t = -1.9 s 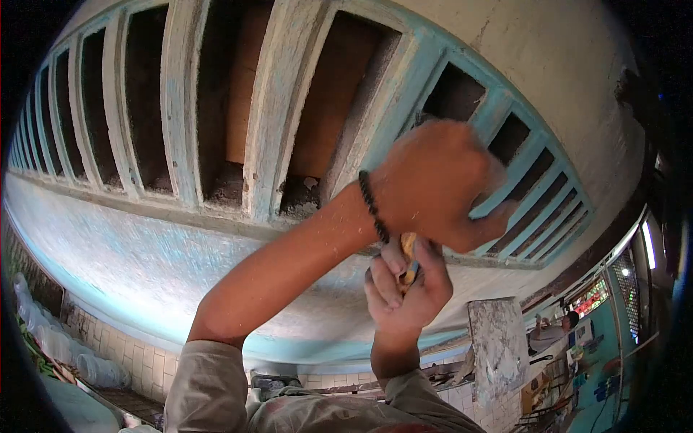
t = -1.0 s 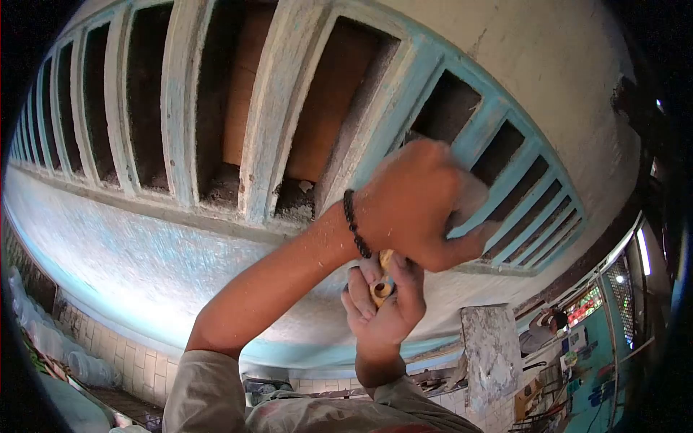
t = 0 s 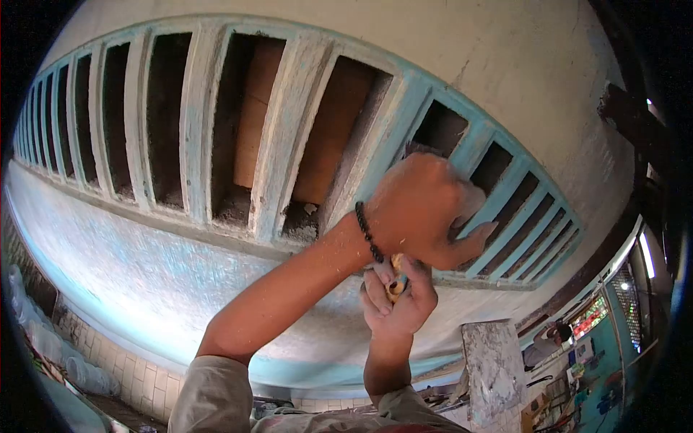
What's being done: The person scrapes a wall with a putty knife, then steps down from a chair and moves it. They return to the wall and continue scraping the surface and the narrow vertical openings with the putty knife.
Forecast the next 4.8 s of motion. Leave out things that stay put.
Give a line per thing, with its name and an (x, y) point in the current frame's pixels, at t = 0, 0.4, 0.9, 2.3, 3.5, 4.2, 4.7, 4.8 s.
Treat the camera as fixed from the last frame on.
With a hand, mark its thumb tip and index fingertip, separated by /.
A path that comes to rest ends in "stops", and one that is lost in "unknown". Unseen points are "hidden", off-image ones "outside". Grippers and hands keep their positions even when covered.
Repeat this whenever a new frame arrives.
putty knife with yellow handle: (397, 268) (396, 270) (395, 263) (410, 248) (416, 239) (408, 247) (399, 262) (394, 272)
left hand: (476, 229)/(443, 225) (477, 227)/(443, 224) (478, 223)/(443, 213) (502, 208)/(461, 194) (514, 201)/(468, 181) (498, 216)/(458, 198) (491, 224)/(450, 209) (482, 233)/(441, 218)
right hand: (409, 259)/(398, 262) (403, 257)/(398, 253) (405, 252)/(396, 252) (427, 238)/(417, 229) (438, 221)/(424, 223) (425, 238)/(415, 226) (418, 250)/(407, 240) (413, 256)/(402, 248)

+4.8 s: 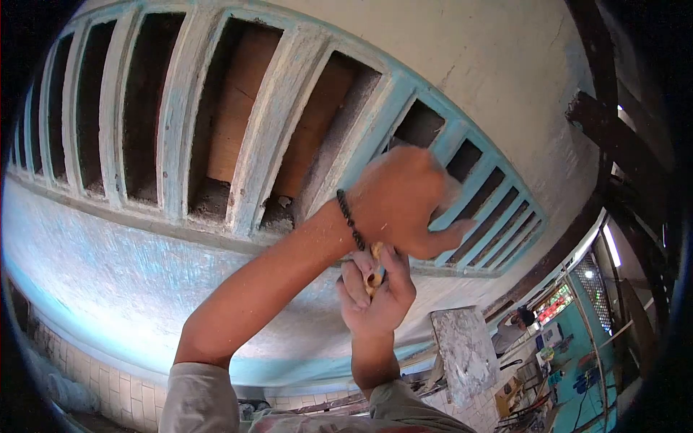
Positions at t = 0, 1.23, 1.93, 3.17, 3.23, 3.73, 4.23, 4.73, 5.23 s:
putty knife with yellow handle: (377, 260) (383, 254) (352, 290) (361, 285) (367, 277) (377, 261) (380, 255) (343, 302) (348, 301)
left hand: (459, 221)/(421, 208) (466, 220)/(429, 208) (427, 263)/(396, 252) (428, 253)/(400, 245) (435, 245)/(409, 235) (445, 229)/(422, 219) (455, 213)/(428, 200) (405, 271)/(388, 259) (415, 265)/(387, 259)
right hand: (394, 244)/(384, 237) (399, 245)/(388, 238) (362, 276)/(349, 281) (364, 275)/(355, 282) (371, 266)/(362, 273) (381, 250)/(369, 257) (387, 240)/(377, 249) (331, 297)/(322, 296) (350, 291)/(345, 287)

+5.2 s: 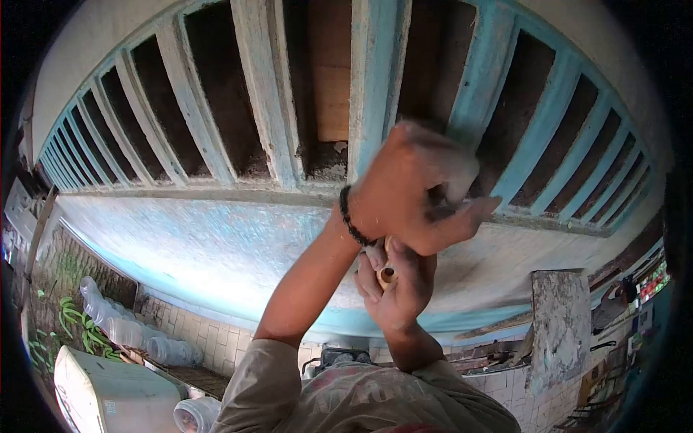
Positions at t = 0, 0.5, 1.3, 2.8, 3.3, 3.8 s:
putty knife with yellow handle: (388, 258) (420, 174) (406, 168) (404, 170) (407, 175) (435, 178)
left hand: (475, 212)/(437, 204) (469, 269)/(446, 248) (449, 242)/(417, 233) (444, 266)/(418, 237) (439, 263)/(419, 235) (469, 274)/(442, 251)
right hand: (397, 244)/(392, 239) (376, 294)/(376, 277) (387, 260)/(381, 261) (397, 274)/(401, 234) (398, 278)/(394, 262) (388, 283)/(394, 268)

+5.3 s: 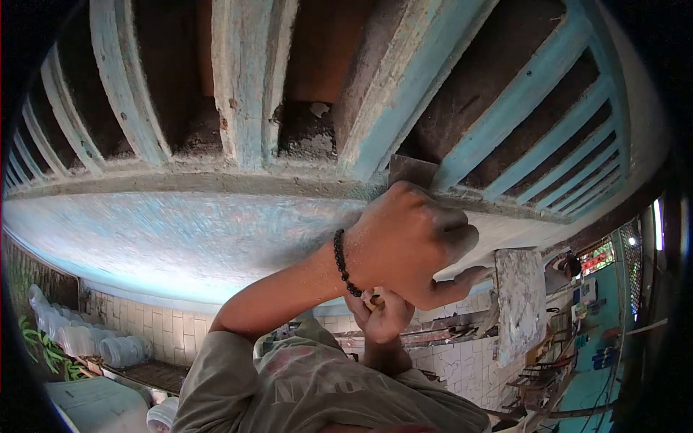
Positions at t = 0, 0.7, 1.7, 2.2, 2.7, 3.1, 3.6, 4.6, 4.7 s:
putty knife with yellow handle: (412, 174) (402, 192) (404, 258) (455, 280) (462, 284) (457, 282) (438, 283) (351, 173) (349, 173)
left hand: (467, 272)/(441, 249) (458, 281)/(438, 256) (391, 329)/(389, 288) (342, 264)/(396, 207) (368, 56)/(468, 0) (318, 61)/(404, 6) (339, 313)/(357, 295) (419, 268)/(403, 245) (416, 264)/(399, 245)
right hand: (343, 295)/(367, 280) (352, 299)/(369, 284) (391, 307)/(395, 283) (434, 321)/(442, 296) (445, 319)/(451, 298) (455, 316)/(450, 295) (433, 321)/(441, 295) (365, 270)/(372, 259) (364, 268)/(371, 256)

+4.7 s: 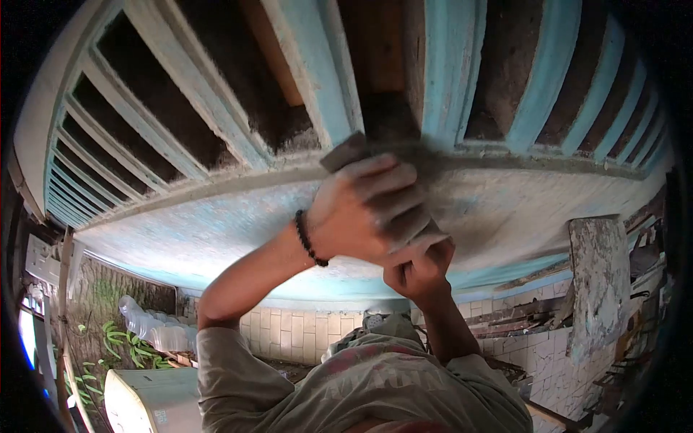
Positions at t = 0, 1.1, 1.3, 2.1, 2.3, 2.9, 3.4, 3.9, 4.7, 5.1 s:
putty knife with yellow handle: (346, 155) (338, 145) (341, 145) (335, 114) (339, 125) (334, 129) (336, 132) (336, 127) (329, 96) (331, 104)
left hand: (426, 235)/(402, 215) (438, 208)/(413, 197) (445, 208)/(420, 199) (452, 189)/(418, 182) (450, 196)/(417, 185) (454, 194)/(421, 187) (456, 193)/(426, 181) (457, 189)/(422, 181) (469, 166)/(431, 159) (457, 187)/(421, 168)
right hand: (387, 245)/(391, 232) (390, 244)/(396, 229) (397, 243)/(405, 228) (402, 228)/(407, 213) (405, 229)/(408, 218) (394, 239)/(408, 225) (402, 239)/(409, 218) (409, 230)/(412, 220) (406, 218)/(413, 209) (405, 223)/(407, 208)

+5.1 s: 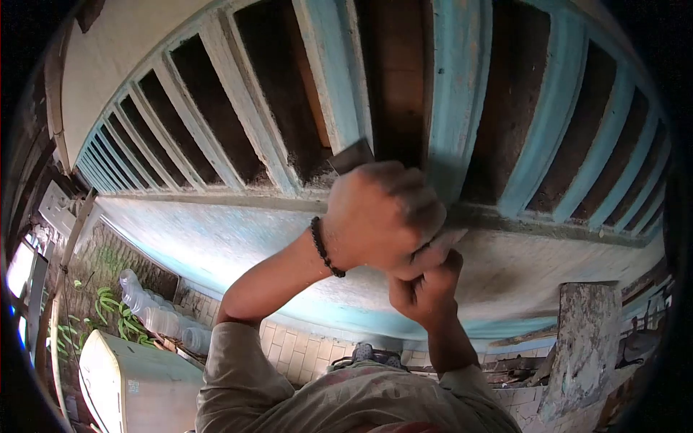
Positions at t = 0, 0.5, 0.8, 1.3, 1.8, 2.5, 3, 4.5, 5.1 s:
putty knife with yellow handle: (353, 158) (355, 152) (357, 151) (351, 134) (351, 140) (353, 143) (344, 100) (340, 72) (326, 15)
left hand: (438, 240)/(413, 220) (444, 237)/(416, 216) (455, 221)/(420, 212) (449, 210)/(416, 202) (452, 217)/(417, 208) (449, 213)/(421, 202) (459, 187)/(419, 178) (463, 148)/(410, 148) (475, 94)/(416, 94)
right hand: (395, 262)/(398, 250) (399, 262)/(400, 250) (402, 256)/(404, 246) (395, 244)/(398, 236) (396, 249)/(400, 245) (403, 244)/(403, 234) (391, 231)/(403, 219) (389, 198)/(406, 202) (395, 154)/(417, 164)

